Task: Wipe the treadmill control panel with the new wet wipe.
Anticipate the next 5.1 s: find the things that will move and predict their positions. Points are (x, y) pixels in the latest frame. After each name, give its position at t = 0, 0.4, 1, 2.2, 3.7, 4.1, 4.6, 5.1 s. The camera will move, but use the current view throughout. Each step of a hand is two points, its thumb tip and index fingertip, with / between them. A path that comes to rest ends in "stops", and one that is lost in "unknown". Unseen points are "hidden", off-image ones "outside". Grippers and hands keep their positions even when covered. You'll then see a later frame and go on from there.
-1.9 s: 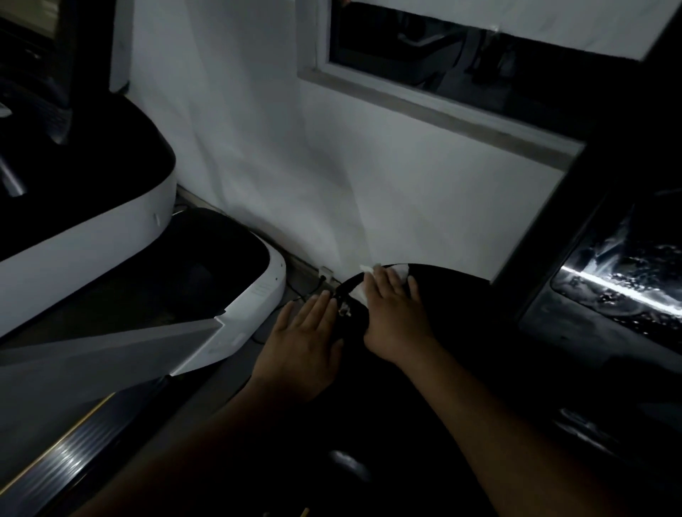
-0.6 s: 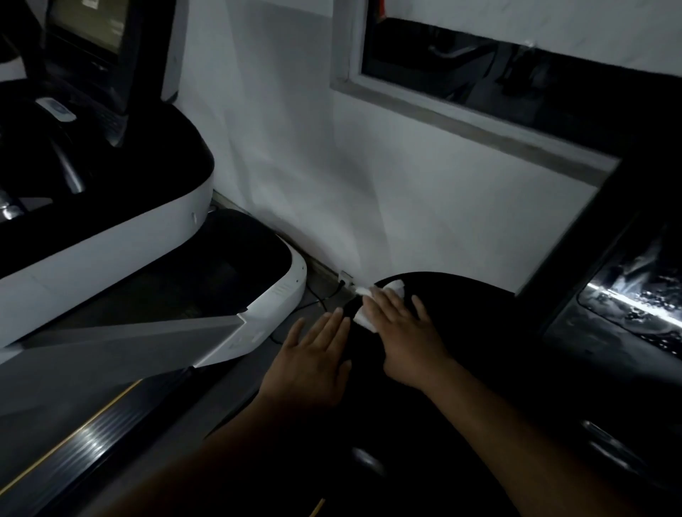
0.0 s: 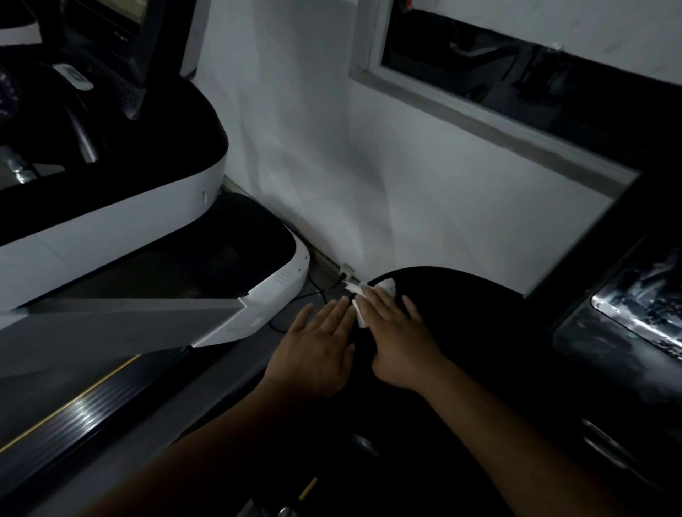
white wet wipe: (370, 300) (381, 305) (366, 311) (344, 314) (341, 325) (324, 343) (330, 345) (289, 373)
left hand: (351, 347)/(347, 314) (333, 359)/(338, 317) (332, 359)/(336, 318) (312, 383)/(313, 334) (294, 396)/(296, 340) (293, 399)/(295, 346) (271, 420)/(269, 373) (260, 423)/(258, 378)
right hand: (370, 349)/(357, 291) (390, 350)/(376, 291) (374, 355)/(358, 298) (348, 357)/(331, 301) (333, 373)/(325, 311) (319, 396)/(303, 336) (315, 379)/(318, 331) (272, 432)/(273, 365)

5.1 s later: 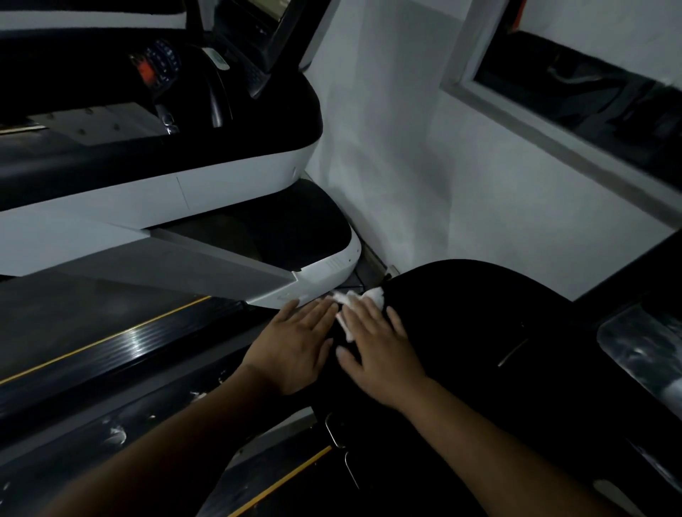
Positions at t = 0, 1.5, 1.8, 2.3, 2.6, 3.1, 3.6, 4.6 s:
white wet wipe: (358, 309) (345, 315) (346, 311) (323, 315) (335, 310) (307, 332) (323, 327) (282, 357)
left hand: (329, 341)/(328, 312) (293, 363)/(294, 326) (293, 363)/(294, 326) (294, 363)/(295, 326) (294, 363)/(294, 325) (276, 378)/(273, 338) (270, 382)/(262, 340) (243, 399)/(227, 348)
right hand: (340, 345)/(344, 303) (340, 346)/(332, 316) (355, 334)/(340, 312) (321, 342)/(313, 315) (327, 324)/(325, 298) (305, 367)/(298, 336) (316, 345)/(317, 324) (280, 377)/(281, 350)

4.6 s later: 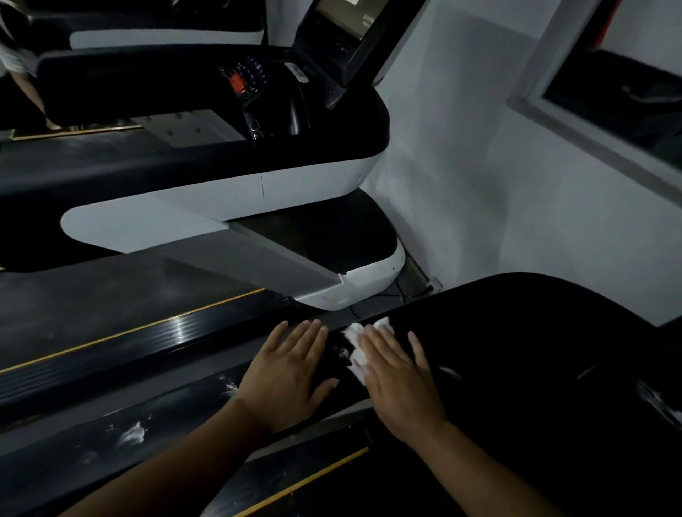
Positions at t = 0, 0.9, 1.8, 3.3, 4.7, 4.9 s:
white wet wipe: (365, 344) (329, 340) (321, 360) (302, 359) (243, 392) (207, 383)
left hand: (332, 377)/(315, 331) (309, 390)/(301, 340) (292, 400)/(279, 337) (248, 417)/(235, 360) (182, 430)/(186, 381) (180, 430)/(186, 383)
right hand: (367, 362)/(363, 338) (303, 363)/(316, 330) (316, 388)/(319, 350) (289, 379)/(301, 342) (230, 443)/(241, 398) (178, 420)/(207, 361)

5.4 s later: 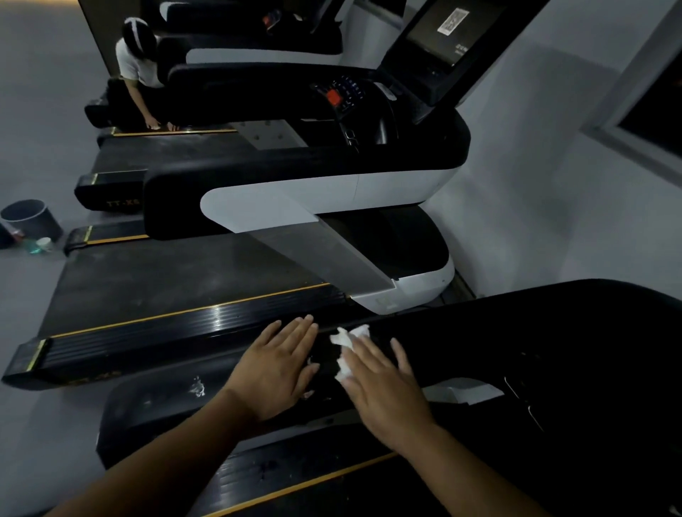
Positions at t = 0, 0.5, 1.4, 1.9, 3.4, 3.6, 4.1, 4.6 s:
white wet wipe: (350, 348) (357, 341) (301, 348) (302, 363) (376, 344) (341, 347) (311, 363) (301, 356)
left hand: (315, 362)/(309, 328) (305, 362)/(302, 329) (286, 376)/(284, 341) (271, 379)/(265, 346) (280, 378)/(271, 343) stops
right hand: (347, 376)/(343, 352) (358, 366)/(362, 342) (295, 385)/(298, 351) (307, 398)/(303, 364) (375, 361)/(379, 328) (338, 376)/(335, 346) (319, 391)/(309, 358) (303, 379)/(295, 359)

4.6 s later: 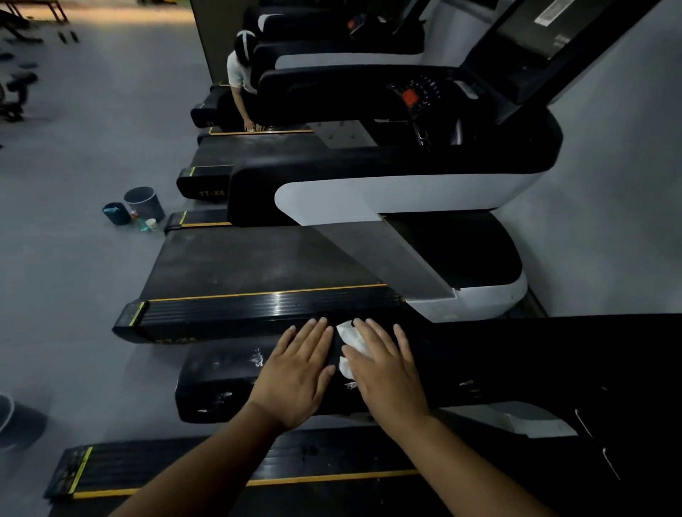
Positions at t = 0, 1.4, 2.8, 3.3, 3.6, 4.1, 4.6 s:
white wet wipe: (352, 346) (360, 347) (295, 364) (312, 351) (273, 370) (258, 358) (224, 375)
left hand: (331, 363)/(325, 332) (332, 374)/(329, 334) (275, 389)/(274, 346) (252, 393)/(252, 348) (245, 394)/(247, 350) (228, 402)/(229, 355) (214, 406)/(214, 359)
right hand: (351, 369)/(346, 349) (354, 384)/(363, 350) (302, 389)/(291, 371) (319, 378)/(309, 347) (272, 396)/(280, 359) (252, 375)/(269, 338) (217, 407)/(225, 354)

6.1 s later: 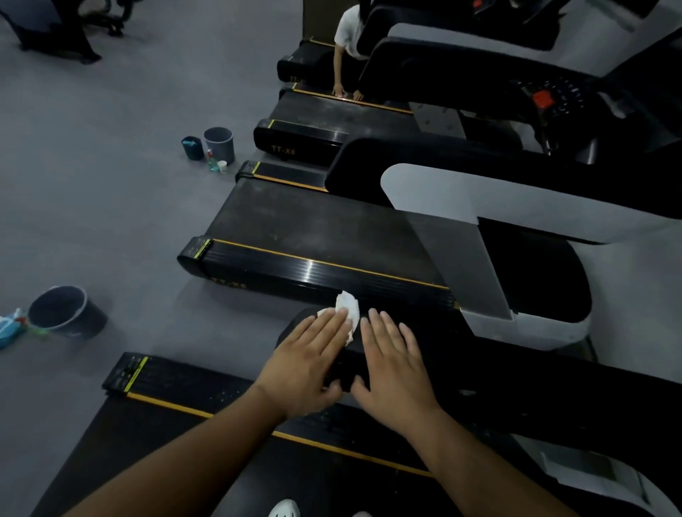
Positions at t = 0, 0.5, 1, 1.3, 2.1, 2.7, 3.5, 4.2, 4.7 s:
white wet wipe: (342, 317) (338, 316) (320, 327) (311, 335) (295, 336) (274, 334) (273, 338) (262, 344) (293, 302)
left hand: (339, 381)/(345, 322) (349, 370)/(340, 312) (330, 383)/(321, 317) (318, 394)/(308, 324) (310, 370)/(290, 318) (299, 371)/(294, 334) (304, 380)/(288, 326) (303, 386)/(279, 331) (313, 356)/(304, 303)
right hand: (357, 380)/(368, 325) (357, 379)/(366, 327) (356, 381)/(350, 321) (346, 377)/(338, 315) (318, 364)/(309, 318) (315, 362)/(310, 321) (314, 361)/(311, 320) (314, 361)/(310, 321) (319, 359)/(311, 321)

